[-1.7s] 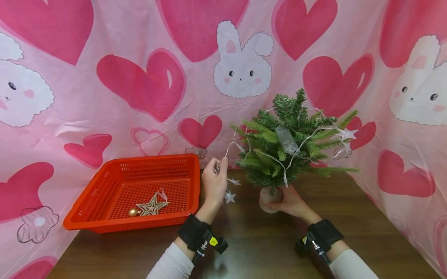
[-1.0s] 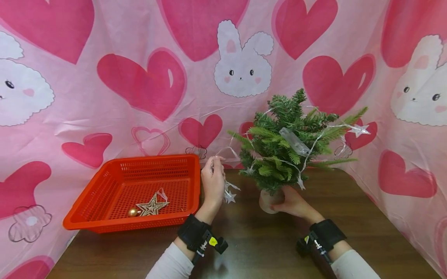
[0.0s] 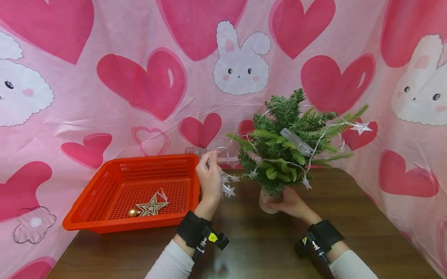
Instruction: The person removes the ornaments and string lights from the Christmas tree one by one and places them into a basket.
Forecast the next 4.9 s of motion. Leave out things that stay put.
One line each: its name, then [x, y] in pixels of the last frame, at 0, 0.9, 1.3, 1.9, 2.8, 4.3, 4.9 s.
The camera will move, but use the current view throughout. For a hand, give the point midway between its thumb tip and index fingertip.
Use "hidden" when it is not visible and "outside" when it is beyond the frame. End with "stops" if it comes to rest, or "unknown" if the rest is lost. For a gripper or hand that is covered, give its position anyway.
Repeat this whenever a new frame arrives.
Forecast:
star string lights: [269, 160] [269, 161] [266, 164] [265, 164] [261, 153] [264, 150] [267, 151]
left hand: [218, 155] [220, 158] [221, 154] [232, 153] [224, 147] stops

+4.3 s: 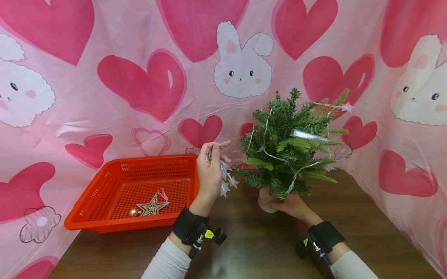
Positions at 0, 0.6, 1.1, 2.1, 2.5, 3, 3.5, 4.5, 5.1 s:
star string lights: [263, 150] [266, 151] [266, 152] [241, 147] [237, 147] [237, 151] stops
left hand: [221, 146] [224, 146] [235, 155] [229, 161] [229, 160] [228, 153] [226, 148] [223, 141] [231, 133]

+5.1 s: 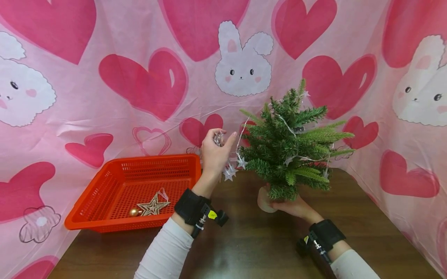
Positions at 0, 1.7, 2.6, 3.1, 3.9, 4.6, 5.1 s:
star string lights: [236, 151] [228, 142] [223, 140] [222, 140] [223, 140] stops
left hand: [231, 132] [230, 131] [224, 128] [220, 126] [217, 128] [217, 128] [222, 127]

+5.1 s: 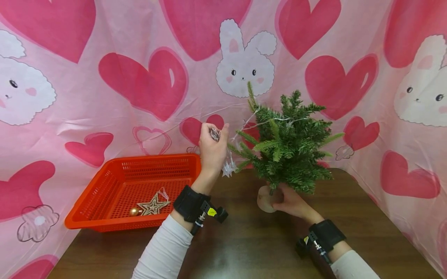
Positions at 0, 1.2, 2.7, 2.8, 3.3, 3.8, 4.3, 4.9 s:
star string lights: [228, 141] [230, 139] [234, 139] [236, 139] [241, 138] [246, 135] [248, 134] [248, 128]
left hand: [223, 127] [234, 132] [236, 127] [237, 121] [246, 116] [251, 121] [258, 107] [254, 94]
right hand: [274, 198] [269, 195] [269, 191] [269, 191] [268, 194] [268, 195] [268, 192] [268, 197]

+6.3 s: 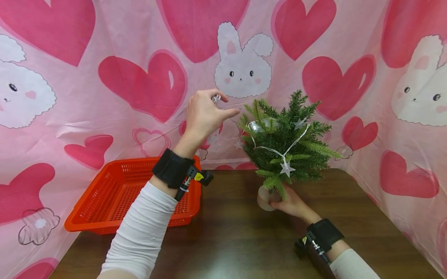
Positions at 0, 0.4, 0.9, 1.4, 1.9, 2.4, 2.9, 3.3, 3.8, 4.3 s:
star string lights: [246, 126] [245, 130] [242, 131] [227, 124] [221, 123] [226, 130] [227, 136] [230, 135] [227, 135] [219, 132]
left hand: [233, 103] [225, 125] [213, 125] [214, 110] [213, 106] [228, 120] [226, 137] [226, 133] [223, 124] [215, 114]

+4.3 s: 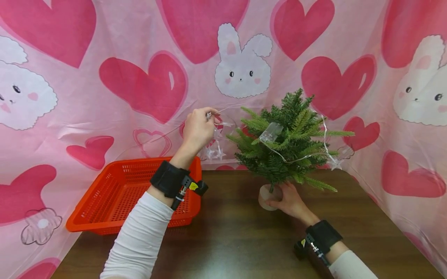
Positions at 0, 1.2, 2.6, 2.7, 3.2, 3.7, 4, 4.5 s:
star string lights: [221, 132] [231, 143] [236, 149] [237, 149] [239, 152] [240, 146] [239, 139] [236, 139]
left hand: [216, 114] [224, 137] [238, 147] [238, 150] [243, 144] [236, 138] [238, 127] [238, 128]
right hand: [269, 191] [275, 195] [274, 190] [275, 190] [278, 194] [280, 194] [276, 195] [276, 198]

